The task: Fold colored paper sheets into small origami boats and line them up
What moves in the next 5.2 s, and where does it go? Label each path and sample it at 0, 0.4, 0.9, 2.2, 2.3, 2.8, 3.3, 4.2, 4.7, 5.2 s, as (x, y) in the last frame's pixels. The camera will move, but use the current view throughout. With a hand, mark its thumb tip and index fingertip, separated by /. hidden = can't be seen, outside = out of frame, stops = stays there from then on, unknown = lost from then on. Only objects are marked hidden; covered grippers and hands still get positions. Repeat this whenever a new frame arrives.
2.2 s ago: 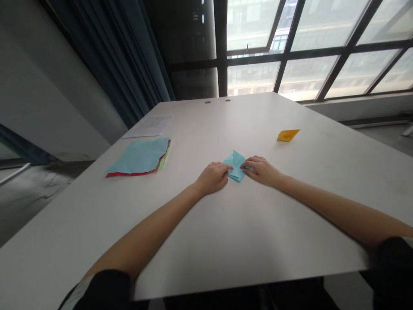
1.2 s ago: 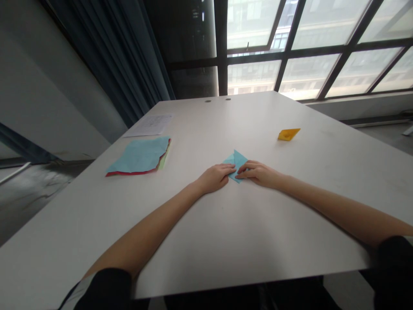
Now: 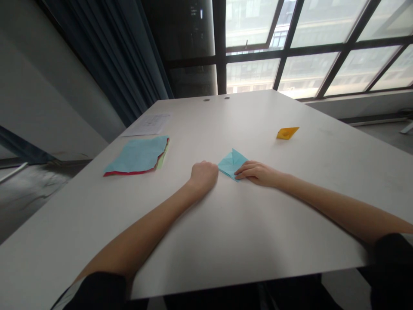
light blue origami paper boat: (232, 164) (233, 163) (231, 150) (234, 163) (233, 163) (234, 164) (234, 163) (232, 166) stops
left hand: (214, 170)/(213, 175) (225, 165)/(219, 166) (220, 157)/(215, 155) (227, 170)/(228, 170) (226, 171)/(228, 172) (223, 168)/(221, 157) (223, 168)/(222, 159) (227, 176)/(237, 172) (219, 165)/(219, 164) (219, 166)/(220, 156)
right hand: (244, 176)/(235, 181) (246, 179)/(235, 180) (245, 159)/(245, 155) (239, 182)/(235, 180) (240, 173)/(238, 173) (246, 165)/(242, 155) (246, 165)/(241, 152) (242, 171)/(235, 170) stops

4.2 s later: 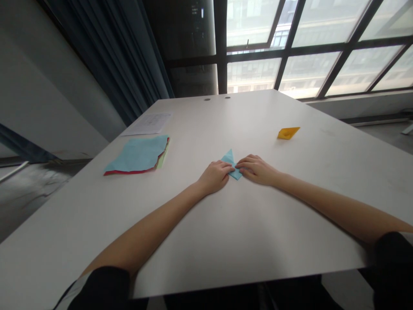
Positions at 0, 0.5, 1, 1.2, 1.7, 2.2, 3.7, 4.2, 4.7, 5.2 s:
light blue origami paper boat: (232, 165) (231, 166) (229, 165) (229, 165) (229, 166) (229, 168) (236, 169) (237, 173) (234, 172) (236, 160)
left hand: (227, 175)/(237, 172) (219, 164)/(219, 163) (219, 165)/(220, 155) (220, 165)/(222, 153) (220, 164)/(219, 154) (221, 166)/(224, 160) (225, 174)/(235, 172) (227, 175)/(235, 176) (226, 171)/(221, 172) (228, 166)/(229, 164)
right hand: (242, 171)/(235, 170) (240, 172)/(236, 169) (241, 172)/(235, 169) (240, 172)/(236, 169) (240, 173)/(234, 170) (240, 174)/(234, 172) (244, 183)/(238, 185) (241, 167)/(238, 164) (239, 172)/(237, 165) (243, 162)/(245, 161)

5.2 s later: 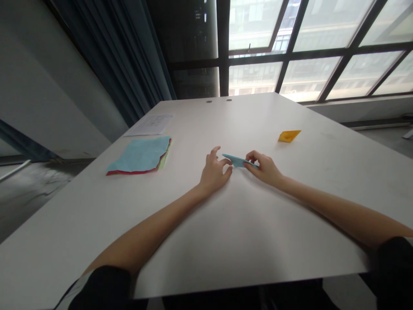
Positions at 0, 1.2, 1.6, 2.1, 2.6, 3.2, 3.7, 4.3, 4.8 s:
light blue origami paper boat: (239, 162) (237, 168) (238, 169) (238, 169) (240, 167) (241, 172) (235, 168) (237, 176) (237, 173)
left hand: (231, 168)/(231, 166) (237, 165)/(234, 163) (238, 166)/(235, 162) (238, 167)/(236, 165) (234, 169)/(231, 173) (234, 170)/(233, 169) (225, 164)/(231, 161) (233, 175)/(235, 171) (238, 178)/(234, 162)
right hand: (246, 164)/(247, 163) (240, 175)/(237, 161) (240, 175)/(237, 162) (243, 173)/(237, 162) (246, 166)/(241, 155) (246, 166)/(239, 162) (244, 165)/(238, 162) (244, 175)/(236, 172) (244, 171)/(238, 170)

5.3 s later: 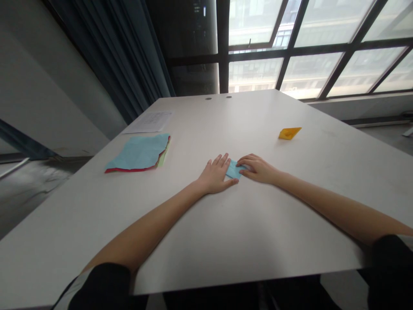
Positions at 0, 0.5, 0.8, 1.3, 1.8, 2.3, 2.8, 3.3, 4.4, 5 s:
left hand: (238, 181)/(231, 160) (234, 179)/(230, 172) (231, 172)/(230, 171) (228, 168)/(233, 164) (232, 175)/(237, 173) (225, 175)/(229, 176) (220, 173)/(229, 167) (227, 170)/(230, 169) (230, 171)/(230, 170) (233, 177)/(235, 172)
right hand: (241, 172)/(236, 167) (246, 173)/(236, 167) (244, 172)/(237, 169) (243, 167)/(241, 167) (244, 168)/(238, 168) (244, 168)/(239, 167) (247, 168)/(238, 167) (247, 168)/(238, 167) (246, 170)/(246, 169) (245, 177)/(242, 171)

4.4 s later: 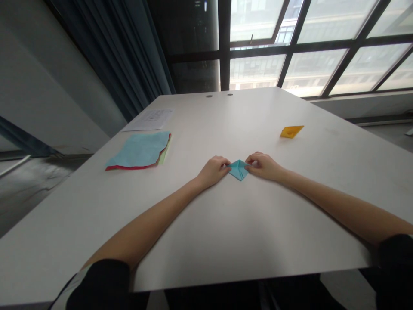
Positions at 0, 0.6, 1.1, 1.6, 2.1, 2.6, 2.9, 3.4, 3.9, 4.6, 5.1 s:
light blue origami paper boat: (238, 170) (240, 173) (240, 174) (239, 173) (239, 171) (239, 172) (239, 171) (240, 156) (237, 161) stops
left hand: (231, 169)/(231, 168) (234, 175)/(236, 169) (234, 175)/(236, 174) (236, 177)/(239, 178) (243, 177)/(236, 176) (241, 177)/(230, 175) (240, 175)/(233, 167) (241, 164)/(239, 166) (241, 163)/(236, 166) (232, 159)/(234, 155) (238, 163)/(238, 161)
right hand: (247, 168)/(247, 167) (246, 175)/(243, 169) (247, 178)/(244, 172) (246, 177)/(243, 176) (243, 175)/(242, 174) (243, 173)/(238, 168) (243, 173)/(241, 168) (241, 165)/(244, 163) (238, 171)/(238, 165) (245, 159)/(240, 155) (243, 161)/(242, 154)

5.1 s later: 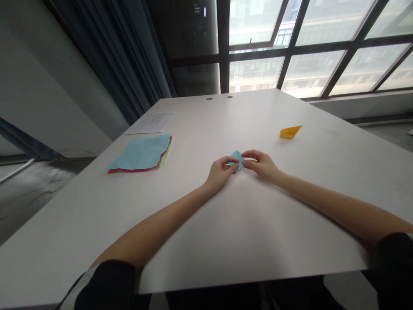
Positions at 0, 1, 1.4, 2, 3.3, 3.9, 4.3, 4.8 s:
light blue origami paper boat: (237, 160) (240, 161) (238, 169) (238, 169) (237, 156) (241, 157) (242, 157) (238, 160)
left hand: (238, 165)/(238, 163) (238, 165)/(234, 156) (236, 162)/(236, 161) (232, 159)/(232, 159) (237, 160)/(229, 157) (240, 163)/(233, 158) (239, 162)/(235, 155) (242, 166)/(235, 158)
right hand: (244, 163)/(242, 156) (245, 157)/(244, 156) (242, 162)/(238, 161) (244, 166)/(244, 167) (243, 162)/(239, 155) (243, 163)/(242, 155) (244, 159)/(244, 156) (241, 165)/(240, 161)

